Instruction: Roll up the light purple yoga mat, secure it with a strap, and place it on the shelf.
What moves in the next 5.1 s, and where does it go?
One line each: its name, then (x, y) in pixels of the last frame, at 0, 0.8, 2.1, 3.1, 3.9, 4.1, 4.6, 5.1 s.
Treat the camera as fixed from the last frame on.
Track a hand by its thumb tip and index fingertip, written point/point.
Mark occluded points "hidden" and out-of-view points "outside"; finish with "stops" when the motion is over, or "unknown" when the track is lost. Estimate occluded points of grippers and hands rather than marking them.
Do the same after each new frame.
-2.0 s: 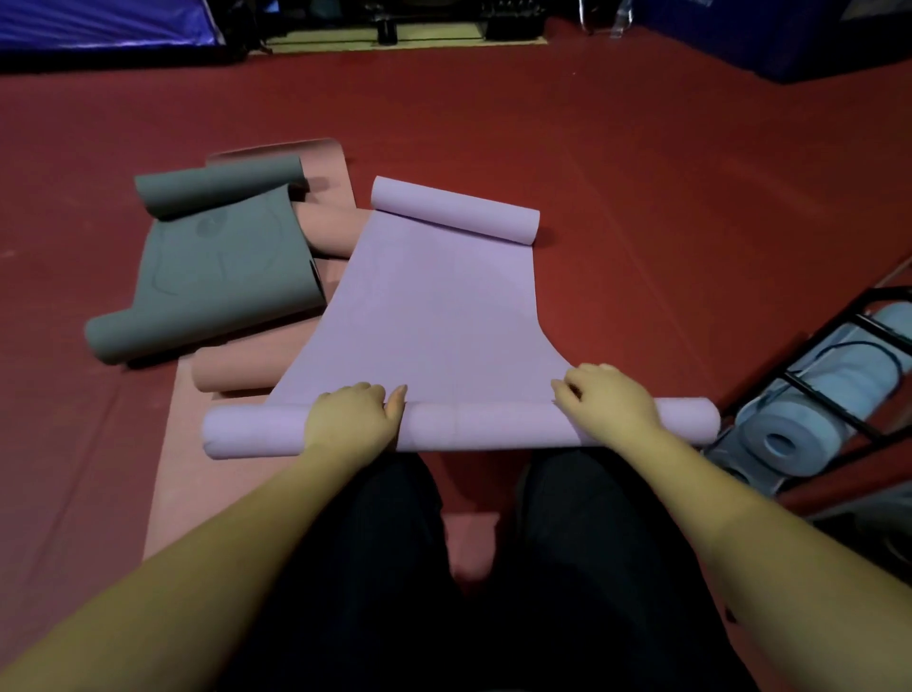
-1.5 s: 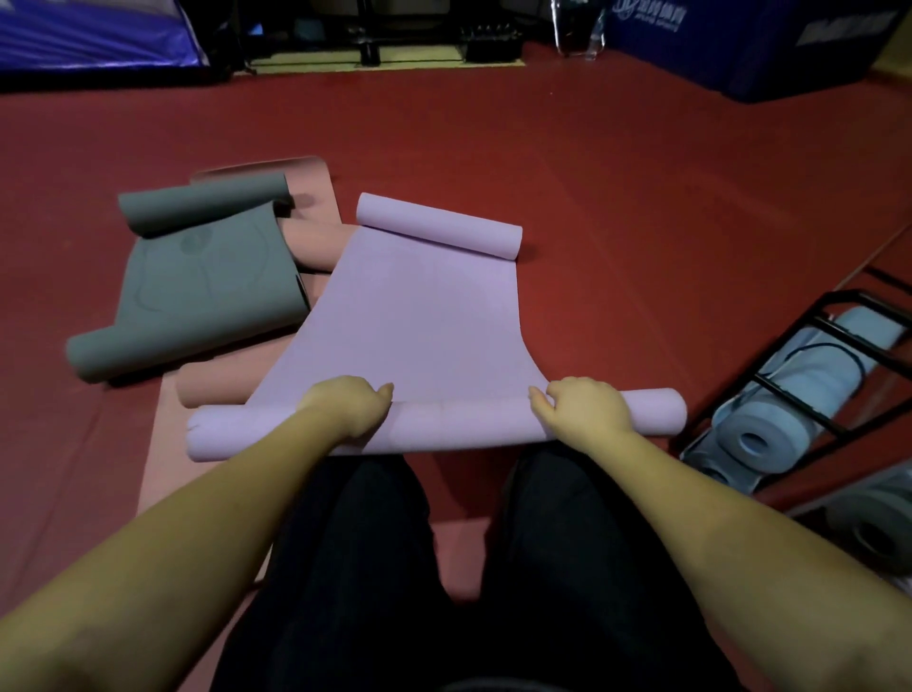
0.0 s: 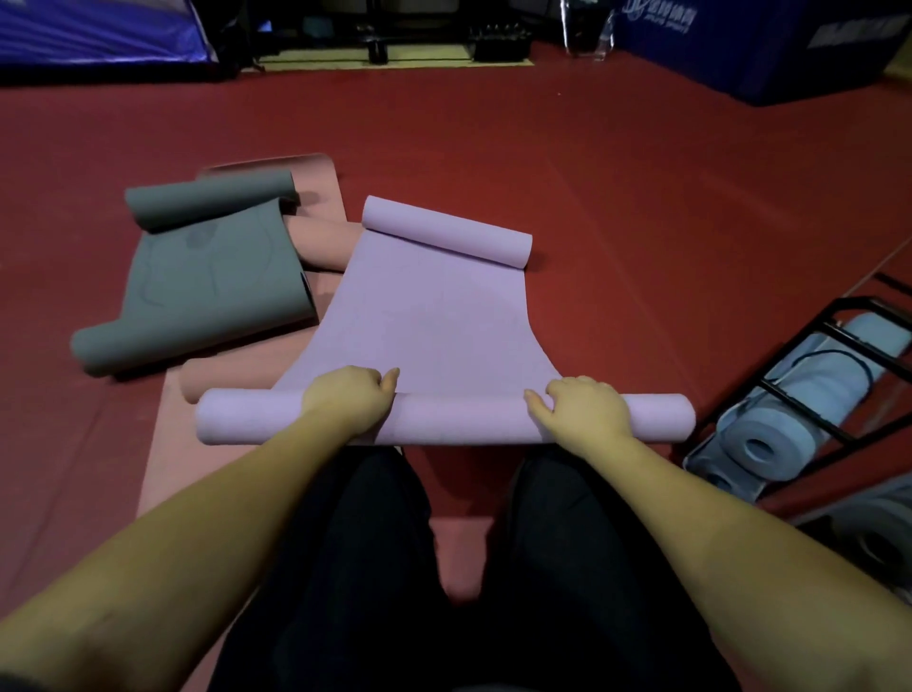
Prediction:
light purple yoga mat: (439, 352) (442, 368) (444, 375) (442, 387) (448, 387) (449, 399) (445, 394) (444, 389)
left hand: (392, 368)/(372, 397) (397, 412)/(367, 438) (402, 379)/(376, 400) (410, 383)/(388, 404) (415, 382)/(381, 404) (415, 392)/(384, 424) (414, 388)/(381, 415) (411, 369)/(389, 388)
right hand: (530, 392)/(559, 407) (527, 396)/(546, 399) (527, 376)/(551, 397) (518, 407)/(550, 429) (516, 372)/(543, 382) (519, 386)/(543, 393) (507, 383)/(535, 410) (501, 392)/(529, 403)

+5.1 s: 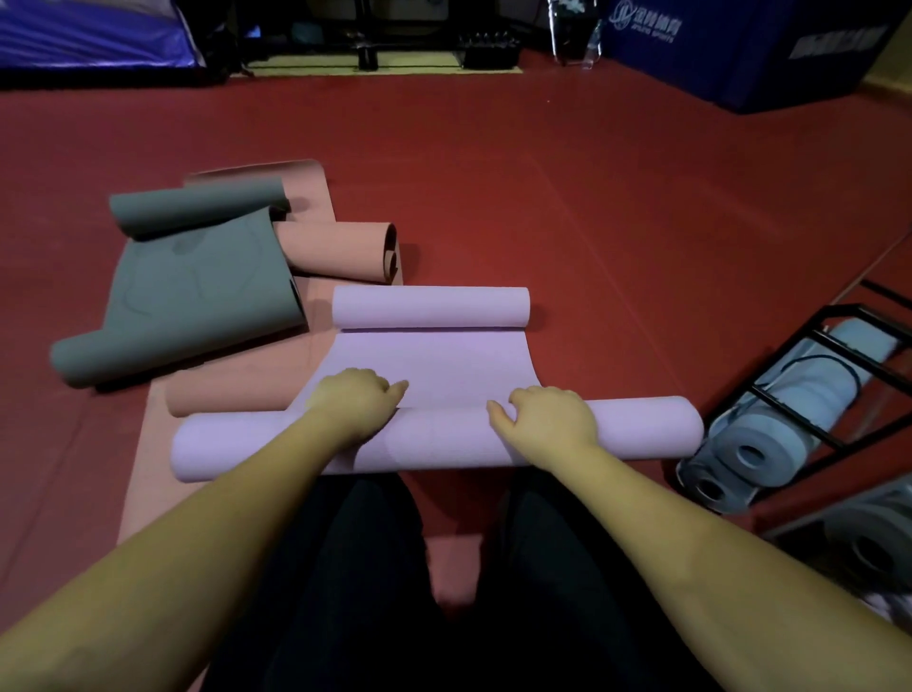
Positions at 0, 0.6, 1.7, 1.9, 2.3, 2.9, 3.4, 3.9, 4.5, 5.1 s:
light purple yoga mat: (436, 401) (445, 410) (442, 404) (443, 403) (450, 422) (441, 414) (443, 414) (448, 418) (451, 427) (446, 415)
left hand: (402, 380)/(379, 399) (410, 392)/(379, 423) (391, 397)/(370, 423) (397, 406)/(371, 428) (409, 391)/(381, 422) (414, 387)/(395, 387) (391, 383)/(374, 412) (410, 388)/(385, 408) (415, 411)/(384, 438) (426, 376)/(394, 401)
right hand: (494, 404)/(523, 414) (497, 392)/(520, 401) (483, 393)/(511, 403) (480, 385)/(508, 396) (491, 394)/(510, 398) (496, 405)/(518, 422) (494, 405)/(517, 421) (493, 383)/(515, 399) (489, 387)/(501, 400) (490, 404)/(519, 420)

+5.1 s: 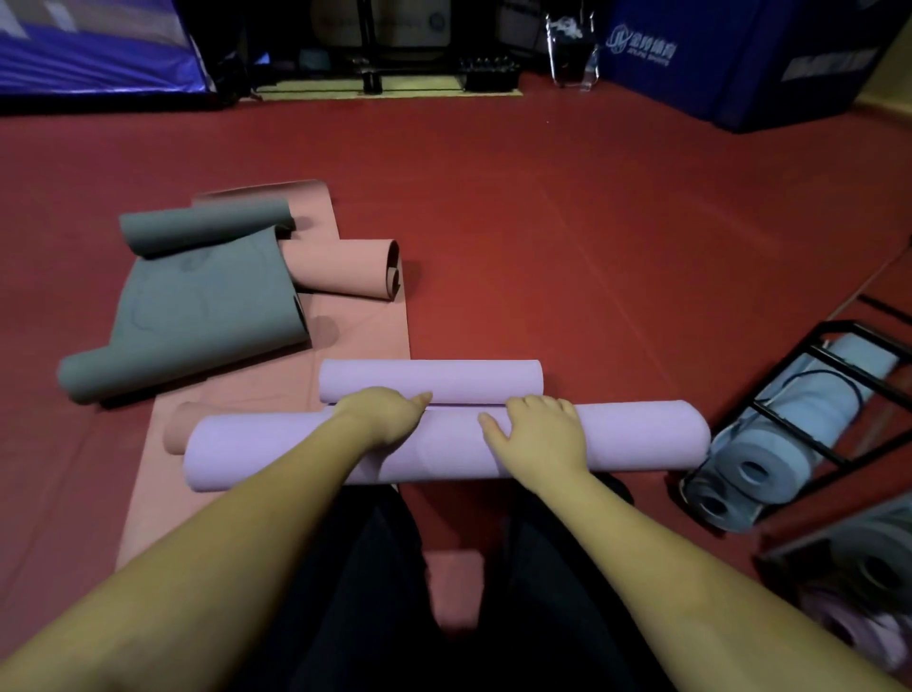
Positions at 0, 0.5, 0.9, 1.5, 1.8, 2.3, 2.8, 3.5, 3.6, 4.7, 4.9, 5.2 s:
light purple yoga mat: (446, 431) (446, 429) (454, 459) (455, 449) (452, 438) (452, 434) (456, 438) (459, 448) (460, 447) (455, 432) (457, 430) (460, 444)
left hand: (426, 392)/(395, 418) (417, 407)/(385, 422) (419, 408)/(388, 432) (406, 427)/(377, 446) (416, 392)/(389, 416) (436, 426)/(398, 415) (418, 482)/(413, 403) (412, 515)/(401, 421) (408, 512)/(400, 420) (404, 499)/(402, 406) (400, 477)/(408, 397) (407, 485)/(416, 399)
right hand: (489, 421)/(519, 436) (483, 395)/(508, 402) (488, 409)/(511, 412) (479, 387)/(498, 404) (485, 386)/(507, 406) (479, 406)/(503, 405) (480, 391)/(509, 405) (477, 400)/(490, 410) (477, 398)/(487, 410) (479, 396)/(506, 399) (479, 387)/(507, 396) (483, 387)/(512, 399)

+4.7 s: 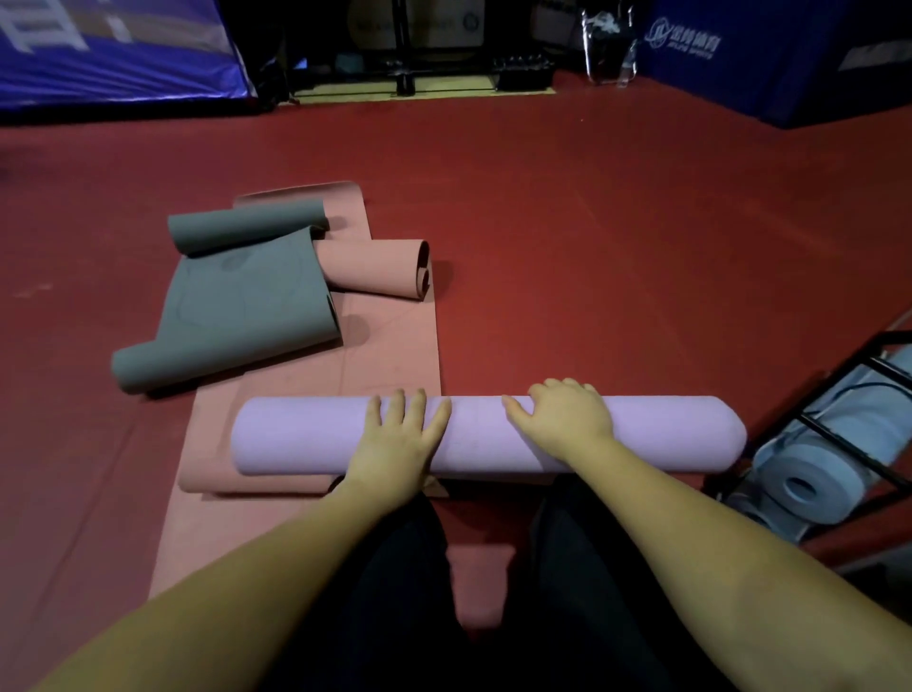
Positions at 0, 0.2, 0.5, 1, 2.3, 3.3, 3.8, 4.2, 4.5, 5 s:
light purple yoga mat: (484, 435) (486, 434) (490, 448) (489, 453) (493, 449) (489, 444) (492, 439) (493, 466) (488, 453) (491, 445)
left hand: (432, 500)/(432, 408) (429, 478)/(438, 399) (436, 487)/(447, 402) (435, 484)/(454, 426) (438, 493)/(445, 409) (455, 441)/(446, 404) (442, 483)/(441, 392) (451, 507)/(448, 434) (449, 477)/(458, 425) (461, 441)/(448, 405)
right hand: (509, 400)/(537, 404) (510, 391)/(537, 401) (514, 391)/(543, 404) (512, 383)/(534, 403) (505, 390)/(533, 401) (499, 399)/(535, 405) (499, 385)/(532, 407) (503, 401)/(530, 410) (507, 382)/(533, 407) (503, 400)/(530, 405)

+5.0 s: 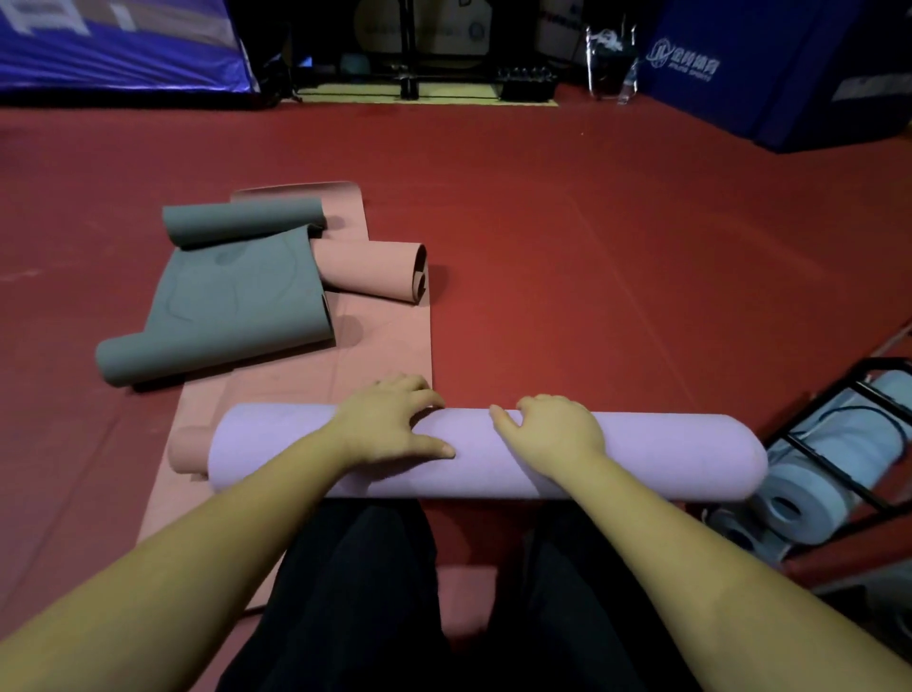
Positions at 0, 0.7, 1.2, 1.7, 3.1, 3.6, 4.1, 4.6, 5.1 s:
left hand: (454, 449)/(442, 412) (434, 500)/(441, 404) (435, 499)/(441, 426) (445, 463)/(458, 423) (418, 514)/(442, 420) (432, 468)/(446, 404) (405, 523)/(415, 425) (427, 518)/(429, 417) (425, 490)/(436, 410)
right hand: (497, 409)/(524, 414) (498, 394)/(524, 407) (502, 379)/(515, 401) (494, 403)/(519, 410) (499, 393)/(519, 417) (495, 405)/(518, 409) (487, 388)/(515, 408) (489, 403)/(506, 411) (498, 400)/(513, 412)

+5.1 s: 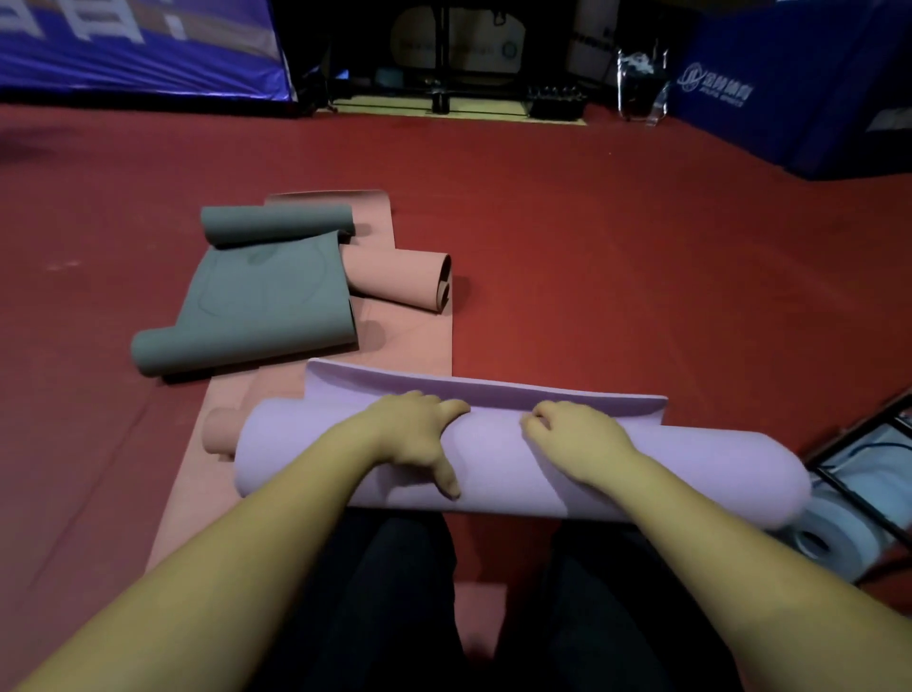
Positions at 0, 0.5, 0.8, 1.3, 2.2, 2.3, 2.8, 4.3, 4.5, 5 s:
light purple yoga mat: (507, 454) (511, 449) (519, 446) (517, 471) (511, 457) (513, 457) (512, 455) (485, 383) (473, 327) (537, 423)
left hand: (456, 497)/(467, 419) (456, 503)/(453, 426) (444, 522)/(444, 425) (464, 529)/(452, 429) (467, 488)/(460, 409) (474, 475)/(461, 409) (481, 438)/(460, 407) (417, 409)/(452, 401) (432, 333)/(464, 341) (495, 328)/(528, 340)
right hand: (530, 413)/(542, 426) (525, 399)/(536, 418) (522, 391)/(538, 409) (526, 406)/(537, 429) (527, 390)/(519, 395) (524, 389)/(519, 399) (510, 390)/(511, 394) (528, 347)/(533, 370) (551, 320)/(544, 322) (599, 340)/(554, 352)

